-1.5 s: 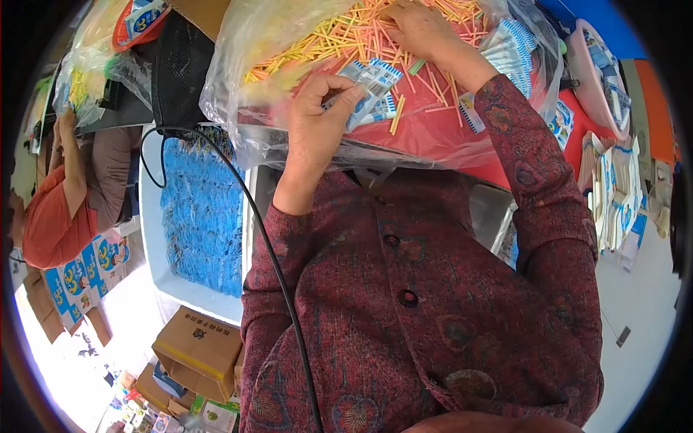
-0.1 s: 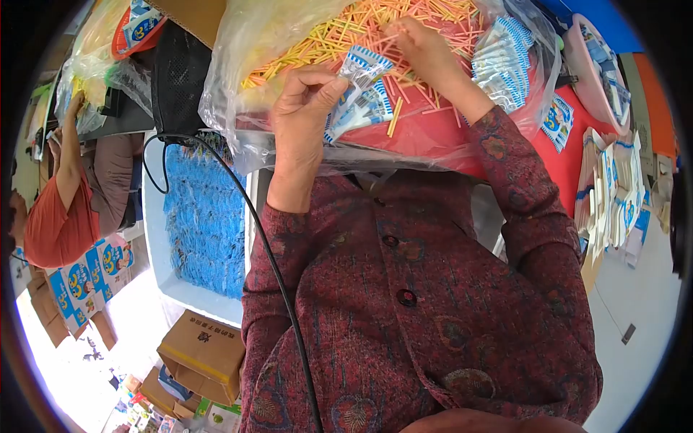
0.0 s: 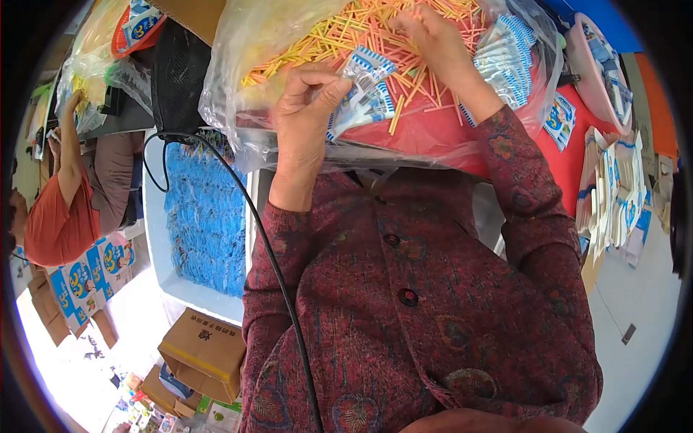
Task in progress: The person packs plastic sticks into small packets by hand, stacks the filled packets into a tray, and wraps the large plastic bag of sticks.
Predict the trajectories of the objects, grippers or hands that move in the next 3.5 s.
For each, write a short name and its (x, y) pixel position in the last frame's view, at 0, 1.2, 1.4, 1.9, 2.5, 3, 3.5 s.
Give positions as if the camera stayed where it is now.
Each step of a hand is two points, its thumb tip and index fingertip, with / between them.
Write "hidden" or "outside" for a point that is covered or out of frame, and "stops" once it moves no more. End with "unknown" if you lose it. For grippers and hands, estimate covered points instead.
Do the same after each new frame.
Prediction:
small blue and white packet: (357, 82) (381, 79) (378, 77) (381, 72) (433, 107) (490, 101) (478, 106)
small blue and white packet: hidden hidden hidden hidden (350, 91) (355, 94) (363, 82)
bunch of colored plastic sticks: (405, 22) (425, 33) (426, 33) (379, 76) (425, 113) (489, 104) (491, 114)
left hand: (347, 88)/(338, 82) (367, 86)/(357, 82) (365, 79)/(356, 77) (366, 73)/(359, 72) (409, 113)/(398, 75) (345, 94)/(338, 86) (352, 92)/(351, 83)
right hand: (402, 22)/(399, 24) (443, 21)/(417, 17) (424, 25)/(402, 22) (390, 38)/(374, 21) (433, 102)/(429, 61) (505, 93)/(511, 69) (385, 82)/(383, 65)

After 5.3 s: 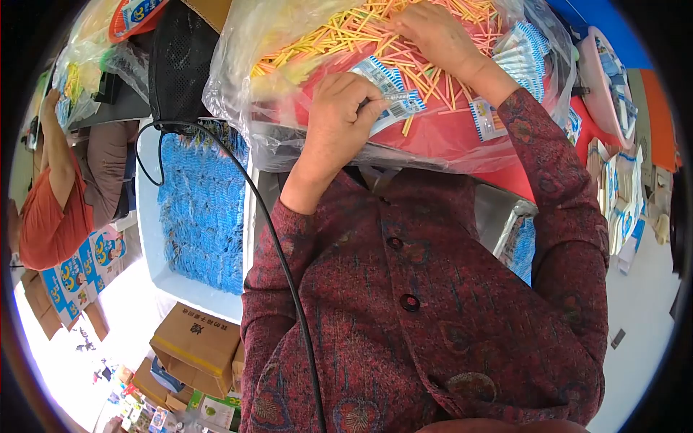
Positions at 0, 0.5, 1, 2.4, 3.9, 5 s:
small blue and white packet: (392, 110) (392, 109) (393, 110) (399, 106) (357, 58) (437, 59)
bunch of colored plastic sticks: hidden hidden (382, 8) (403, 26) (443, 65) (447, 72)
left hand: (383, 106)/(374, 102) (383, 106)/(374, 102) (383, 106)/(374, 102) (384, 101)/(376, 99) (339, 54)/(348, 56) (410, 52)/(417, 57)
right hand: (398, 32)/(394, 26) (369, 30)/(379, 24) (382, 13)/(390, 8) (403, 37)/(409, 23) (442, 61)/(438, 56) (427, 66)/(421, 86)

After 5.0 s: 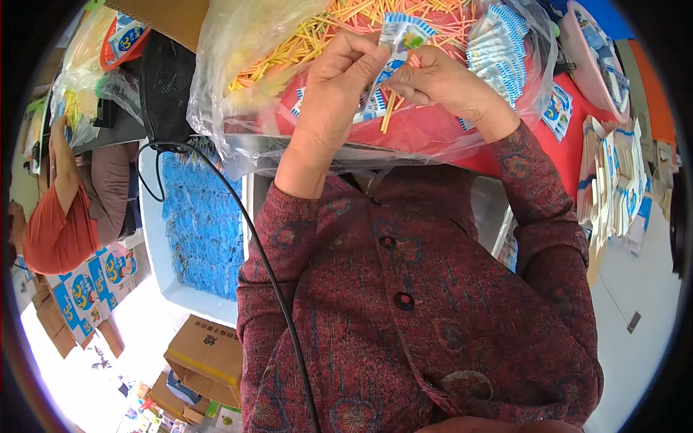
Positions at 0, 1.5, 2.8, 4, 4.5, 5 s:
small blue and white packet: (395, 52) (395, 80) (393, 86) (463, 80) (481, 99) (467, 115)
small blue and white packet: hidden hidden hidden (352, 102) (347, 94) (363, 78)
bunch of colored plastic sticks: (412, 63) (438, 59) (446, 53) (459, 84) (479, 105) hidden
left hand: (368, 49)/(375, 53) (376, 70)/(370, 65) (380, 74)/(379, 73) (384, 87)/(374, 57) (339, 93)/(324, 74) (348, 85)/(348, 74)
right hand: (390, 60)/(389, 81) (416, 72)/(404, 59) (456, 44)/(410, 34) (470, 79)/(473, 48) (487, 95)/(501, 68) (441, 75)/(440, 60)

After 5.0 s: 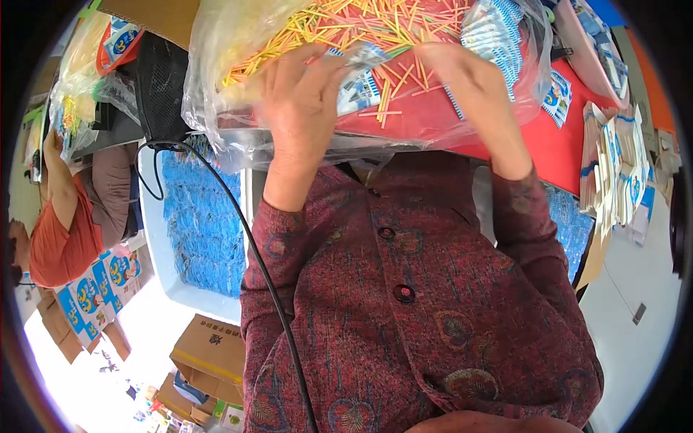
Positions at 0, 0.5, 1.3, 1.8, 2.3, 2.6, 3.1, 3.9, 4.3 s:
small blue and white packet: (353, 65) (375, 101) (365, 98) (364, 97) (364, 98) (364, 99) (364, 99) (367, 24) (353, 33)
bunch of colored plastic sticks: hidden hidden hidden hidden (391, 10) (380, 47) (404, 22) (419, 6) (410, 19)
left hand: (340, 74)/(339, 62) (365, 94)/(356, 66) (355, 91)/(351, 88) (355, 93)/(350, 90) unknown
right hand: (432, 59)/(431, 45) (388, 79)/(385, 77) (391, 44)/(376, 18) (378, 33)/(377, 21) (383, 19)/(395, 16) (374, 58)/(392, 43) (389, 32)/(396, 39) (401, 20)/(391, 27) outside/(376, 6)

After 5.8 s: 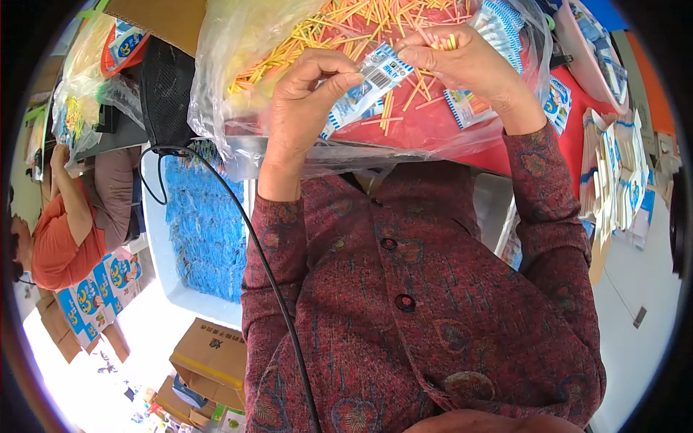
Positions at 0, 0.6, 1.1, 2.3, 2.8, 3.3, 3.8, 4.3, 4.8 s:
small blue and white packet: (368, 84) (373, 97) (382, 95) (383, 88) (386, 88) (391, 92) (391, 86) (376, 71) (355, 85)
bunch of colored plastic sticks: (444, 43) (432, 70) (418, 78) (431, 47) (435, 52) (430, 56) (423, 58) hidden hidden
left hand: (358, 82)/(354, 75) (363, 91)/(361, 85) (365, 90)/(363, 84) (370, 85)/(366, 80) (372, 84)/(366, 80) (375, 88)/(370, 84) (374, 84)/(369, 81) (362, 75)/(353, 75) (326, 74)/(318, 70)
right hand: (404, 50)/(396, 45) (402, 85)/(391, 75) (399, 83)/(386, 72) (512, 7)/(457, 19) (472, 6)/(423, 35) (469, 7)/(427, 27) (446, 17)/(401, 38) (390, 27)/(363, 29) (368, 1)/outside

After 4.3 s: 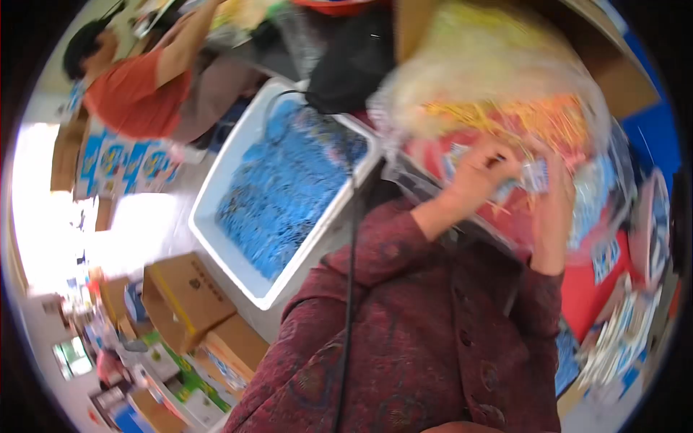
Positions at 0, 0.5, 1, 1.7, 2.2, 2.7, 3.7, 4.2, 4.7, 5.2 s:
small blue and white packet: (526, 176) (513, 178) (496, 164) (477, 158) (479, 153) (509, 158) (556, 236) (563, 243) (575, 236) (579, 238)
bunch of colored plastic sticks: hidden hidden hidden hidden hidden hidden (551, 240) (558, 244) (572, 235) (575, 235)
left hand: (515, 172)/(511, 168) (507, 160)/(503, 153) (489, 162)/(487, 150) (472, 167)/(473, 152) (475, 161)/(475, 144) (506, 166)/(508, 157) (552, 236)/(551, 232) (558, 239)/(567, 230) (569, 230)/(584, 212) (571, 224)/(599, 180)
right hand: (554, 157)/(535, 143) (555, 133)/(542, 117) (533, 123)/(515, 113) (519, 122)/(501, 110) (519, 128)/(514, 112) (523, 165)/(530, 139) (583, 242)/(587, 228) (577, 239)/(586, 229) (598, 223)/(605, 216) (599, 219)/(599, 213)

